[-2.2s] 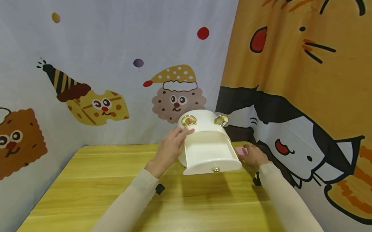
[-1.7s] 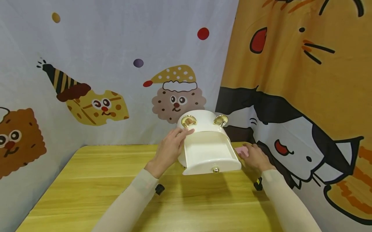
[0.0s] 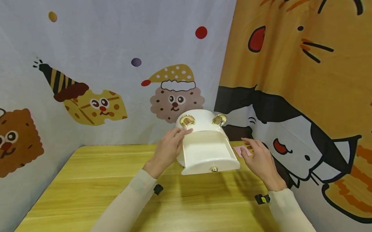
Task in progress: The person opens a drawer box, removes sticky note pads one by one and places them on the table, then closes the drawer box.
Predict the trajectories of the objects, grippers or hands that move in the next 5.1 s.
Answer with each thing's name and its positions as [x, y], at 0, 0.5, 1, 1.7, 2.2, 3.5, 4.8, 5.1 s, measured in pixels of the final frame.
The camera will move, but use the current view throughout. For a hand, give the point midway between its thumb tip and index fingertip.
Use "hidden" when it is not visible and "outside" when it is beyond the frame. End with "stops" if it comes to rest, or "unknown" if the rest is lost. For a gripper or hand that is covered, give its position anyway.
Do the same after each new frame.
white arched drawer with gold knob: [209, 157] [209, 157] [209, 157] [209, 157] [209, 157] [209, 158] [208, 151] [208, 149]
right hand: [244, 145] [245, 147] [238, 153] [230, 161] [219, 171] [214, 173] [215, 163] [213, 161]

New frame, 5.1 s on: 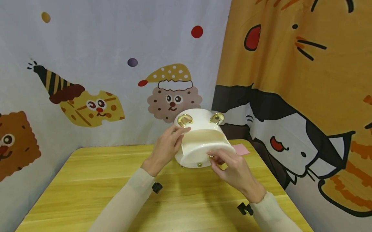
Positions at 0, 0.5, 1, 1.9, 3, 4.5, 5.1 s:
white arched drawer with gold knob: [206, 148] [205, 146] [204, 143] [204, 140] [203, 138] stops
right hand: [211, 160] [210, 156] [208, 152] [205, 147] [203, 143] [203, 154] [202, 156]

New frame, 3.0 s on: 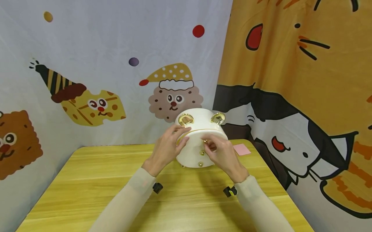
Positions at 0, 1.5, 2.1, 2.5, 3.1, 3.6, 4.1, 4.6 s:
right hand: [204, 143] [203, 153] [203, 156] [201, 156] [201, 156] stops

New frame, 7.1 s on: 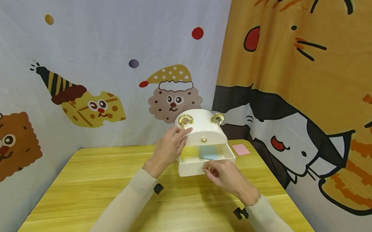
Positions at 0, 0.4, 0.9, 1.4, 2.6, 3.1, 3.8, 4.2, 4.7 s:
white rectangular drawer with gold knob: [205, 160] [206, 161] [206, 163] [207, 164] [208, 168] [208, 169] stops
right hand: [206, 172] [207, 174] [208, 178] [208, 180] [210, 186] [210, 187] [211, 189] stops

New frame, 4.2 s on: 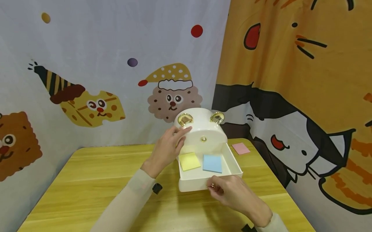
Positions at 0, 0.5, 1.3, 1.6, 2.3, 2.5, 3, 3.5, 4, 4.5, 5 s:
right hand: [211, 190] [210, 190] [210, 176] [207, 170] [201, 160] [198, 160] [196, 159] [192, 164] [192, 170] stops

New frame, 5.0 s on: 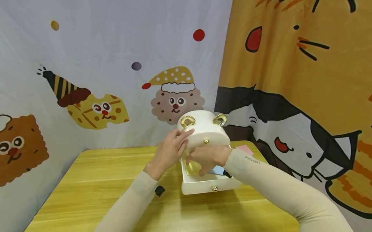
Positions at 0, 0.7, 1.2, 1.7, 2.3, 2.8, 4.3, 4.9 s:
yellow sticky note pad: [192, 167] [192, 167] [193, 168] [194, 167] [194, 166] [196, 163] [205, 151] [213, 147]
right hand: [194, 172] [193, 174] [193, 173] [194, 173] [194, 170] [195, 166] [203, 154] [212, 148]

